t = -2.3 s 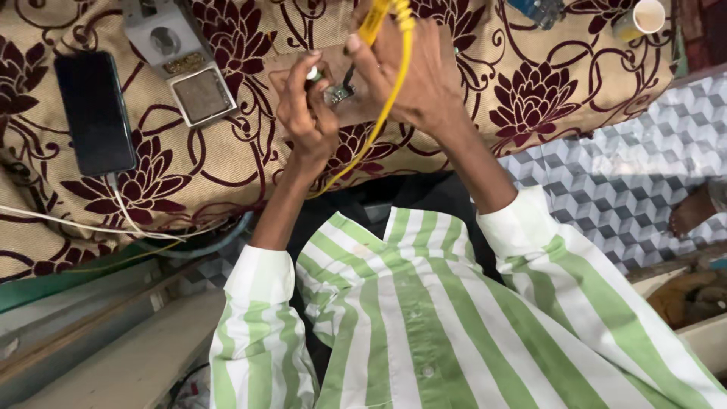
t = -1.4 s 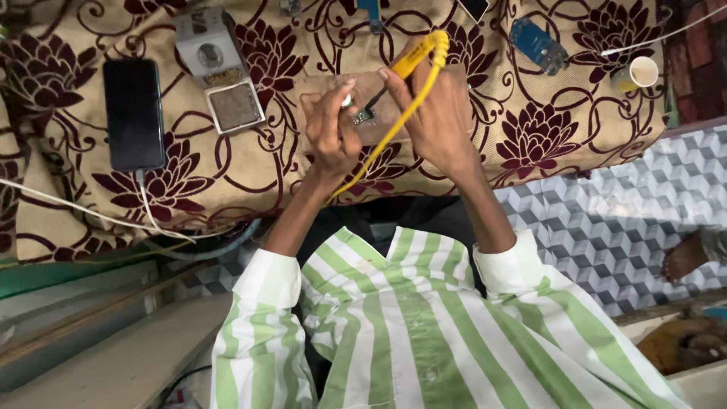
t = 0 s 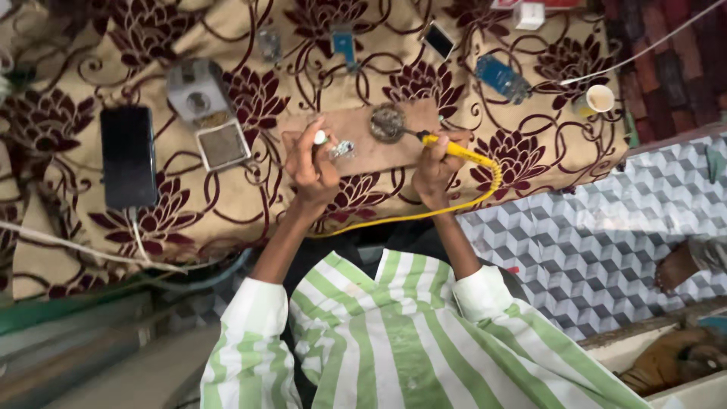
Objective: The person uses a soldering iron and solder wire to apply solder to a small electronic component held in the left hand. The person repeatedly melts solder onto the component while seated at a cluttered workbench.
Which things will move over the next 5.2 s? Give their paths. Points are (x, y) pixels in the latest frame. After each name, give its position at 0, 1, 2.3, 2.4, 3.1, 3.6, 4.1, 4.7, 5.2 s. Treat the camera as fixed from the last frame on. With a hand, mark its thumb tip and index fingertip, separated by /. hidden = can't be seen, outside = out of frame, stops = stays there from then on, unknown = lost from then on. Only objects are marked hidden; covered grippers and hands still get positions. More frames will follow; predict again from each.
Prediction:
yellow soldering iron: (437, 142) (424, 146) (405, 132) (396, 136) (376, 110) (366, 104) (369, 117) (454, 160) (443, 153)
left hand: (320, 147)/(321, 123) (312, 143)/(309, 114) (317, 142)/(319, 108) (318, 142)/(318, 109) (319, 141)/(314, 112) (322, 141)/(317, 117) (317, 145)/(315, 112) (318, 143)/(318, 115) (323, 144)/(321, 117)
right hand: (444, 139)/(441, 139) (447, 136)/(429, 140) (406, 120)/(404, 129) (392, 121)/(393, 129) (359, 106)/(376, 111) (353, 107)/(372, 121) (351, 120)/(371, 121) (467, 157)/(460, 155) (455, 148)/(450, 147)

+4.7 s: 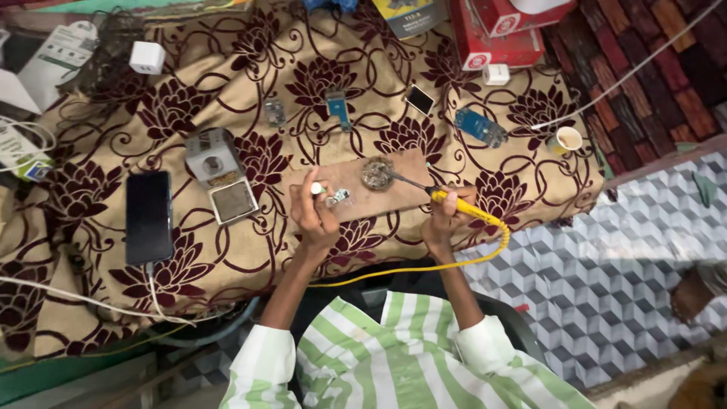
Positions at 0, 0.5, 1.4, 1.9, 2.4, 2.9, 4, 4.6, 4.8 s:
yellow soldering iron: (443, 198) (433, 193) (432, 199) (417, 199) (416, 197) (403, 194) (377, 166) (376, 165) (382, 168)
right hand: (454, 194)/(448, 193) (443, 187)/(439, 187) (453, 196)/(442, 197) (437, 188)/(428, 195) (431, 189)/(426, 195) (403, 183)/(406, 191) (364, 166)/(376, 166) (361, 161)/(374, 167) (367, 172)/(367, 164)

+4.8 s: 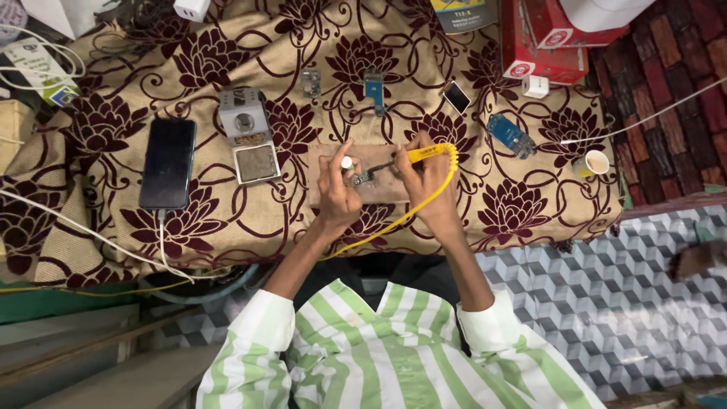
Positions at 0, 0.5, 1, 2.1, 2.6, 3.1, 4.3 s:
yellow soldering iron: (413, 156) (483, 178) (458, 181) (443, 188) (438, 191) (437, 189) (471, 183)
right hand: (398, 157)/(399, 149) (505, 172)/(489, 178) (474, 171)/(463, 180) (464, 179)/(451, 182) (457, 181)/(443, 186) (451, 177)/(441, 188) (486, 169)/(474, 183)

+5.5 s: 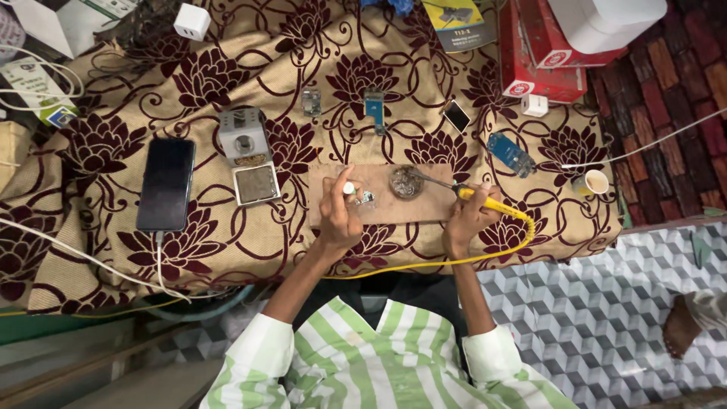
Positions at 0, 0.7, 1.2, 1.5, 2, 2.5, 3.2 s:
yellow soldering iron: (467, 194) (438, 211) stops
green tube with white cap: (350, 189) (349, 193) (341, 186) (347, 192) (347, 189) (348, 199) (353, 207)
left hand: (348, 192)/(351, 164) (351, 195)/(350, 169) (345, 187)/(342, 167) (348, 192)/(349, 176) (349, 188)/(351, 172) (350, 203)/(350, 188) (355, 206)/(350, 197)
right hand: (487, 186)/(471, 195) (463, 199)/(445, 205) (466, 208)/(443, 207) (466, 207)/(443, 207) (469, 214)/(446, 211) stops

